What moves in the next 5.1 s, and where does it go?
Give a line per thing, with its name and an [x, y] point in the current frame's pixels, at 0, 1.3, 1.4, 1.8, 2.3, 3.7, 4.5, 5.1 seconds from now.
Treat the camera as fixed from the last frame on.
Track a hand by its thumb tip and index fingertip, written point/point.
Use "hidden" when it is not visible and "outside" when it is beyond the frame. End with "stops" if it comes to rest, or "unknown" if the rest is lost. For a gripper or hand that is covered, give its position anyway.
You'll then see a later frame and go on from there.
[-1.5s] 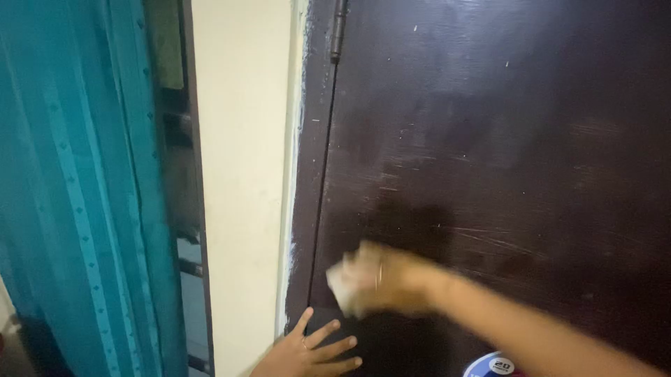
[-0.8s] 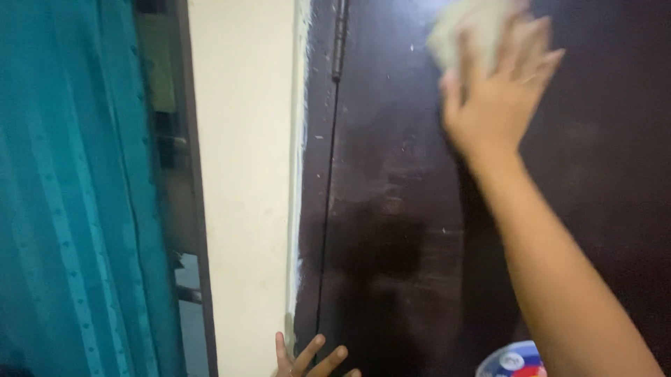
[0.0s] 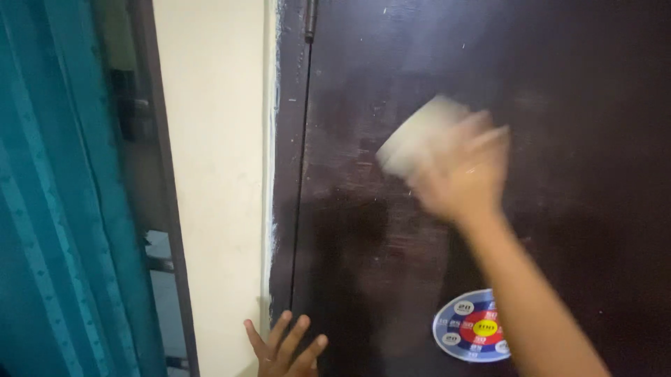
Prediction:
folded off-white cloth: [425, 139] [511, 224] [588, 231] outside [484, 219] [555, 198] outside [556, 68]
left hand: [316, 347]/[325, 339] [402, 303]/[393, 268] [413, 289]/[407, 256] [413, 272]/[415, 245] [396, 276]/[398, 246] [406, 279]/[402, 254] [402, 280]/[402, 255] [387, 277]/[394, 250]
right hand: [416, 169]/[454, 116] [500, 249]/[513, 227] [563, 245]/[596, 225] [661, 297]/outside [487, 252]/[474, 230] [539, 222]/[540, 201] outside [523, 104]/[553, 57]

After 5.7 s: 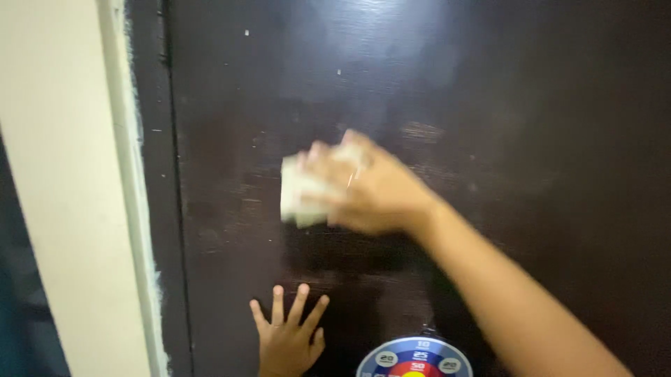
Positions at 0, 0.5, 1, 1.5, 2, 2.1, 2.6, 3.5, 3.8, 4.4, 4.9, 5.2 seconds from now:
folded off-white cloth: [315, 186] outside [190, 198] [198, 216] [275, 67] [257, 113] [215, 364] [278, 202] [248, 373] [328, 257] [460, 161] [218, 301]
left hand: [321, 327]/[323, 296] [319, 326]/[323, 298] [316, 343]/[321, 311] [149, 297]/[137, 263] [143, 284]/[138, 252] [146, 284]/[145, 252] [140, 291]/[149, 260] [144, 290]/[156, 259] [146, 290]/[160, 257] [151, 287]/[162, 256] [153, 286]/[163, 255] [152, 289]/[154, 261]
right hand: [332, 214]/[298, 194] outside [195, 234]/[162, 206] [208, 243]/[181, 219] [267, 114]/[271, 62] [242, 154]/[240, 109] outside/[197, 370] [275, 236]/[270, 203] outside/[235, 376] [329, 287]/[330, 254] [426, 193]/[469, 161] [236, 313]/[218, 291]

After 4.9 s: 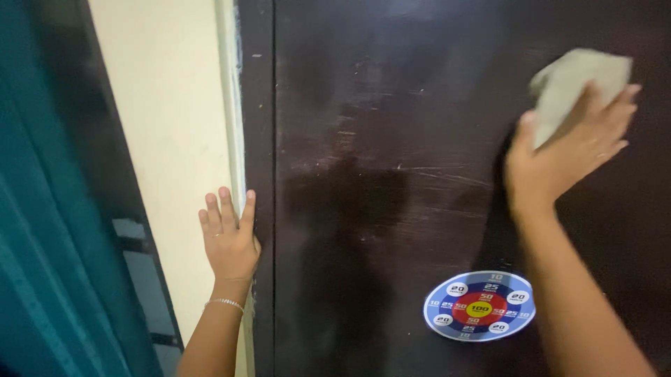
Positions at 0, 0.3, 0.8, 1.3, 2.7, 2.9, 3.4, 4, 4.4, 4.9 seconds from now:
folded off-white cloth: [577, 92] [307, 235] [320, 226] [618, 101] outside [604, 225] [535, 264] [617, 133] [591, 295] outside
right hand: [524, 130]/[589, 91] [324, 246]/[307, 226] [343, 246]/[312, 235] [576, 152]/[641, 108] [637, 222]/outside [572, 248]/[597, 225] [628, 322]/[620, 303] outside outside outside

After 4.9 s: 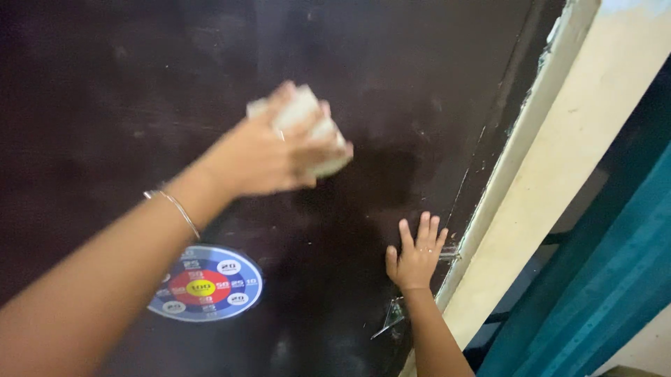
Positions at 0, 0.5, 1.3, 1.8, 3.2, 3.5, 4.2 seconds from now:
folded off-white cloth: [304, 131] [299, 44] [346, 274] outside [390, 116] [385, 163] [377, 242]
left hand: [311, 184]/[346, 147] [293, 87]/[297, 26] [330, 297]/[362, 285] [444, 39]/outside [380, 144]/[402, 119] unknown
right hand: [391, 242]/[404, 218] [417, 226]/[423, 204] [428, 231]/[439, 210] [431, 233]/[442, 210] [428, 242]/[438, 225] stops

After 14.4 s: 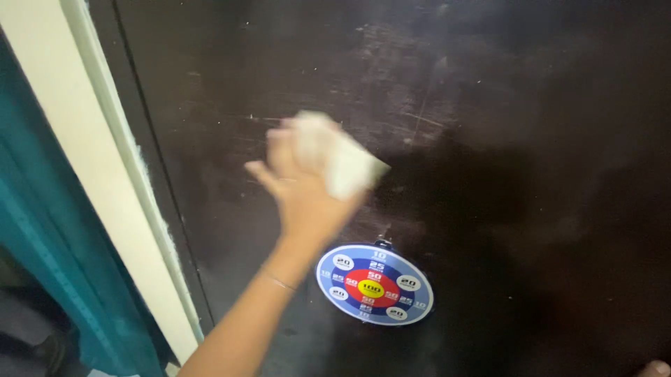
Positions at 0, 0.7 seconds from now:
folded off-white cloth: [338, 155] [359, 187]
left hand: [364, 188]/[324, 134] [387, 211]/[339, 161]

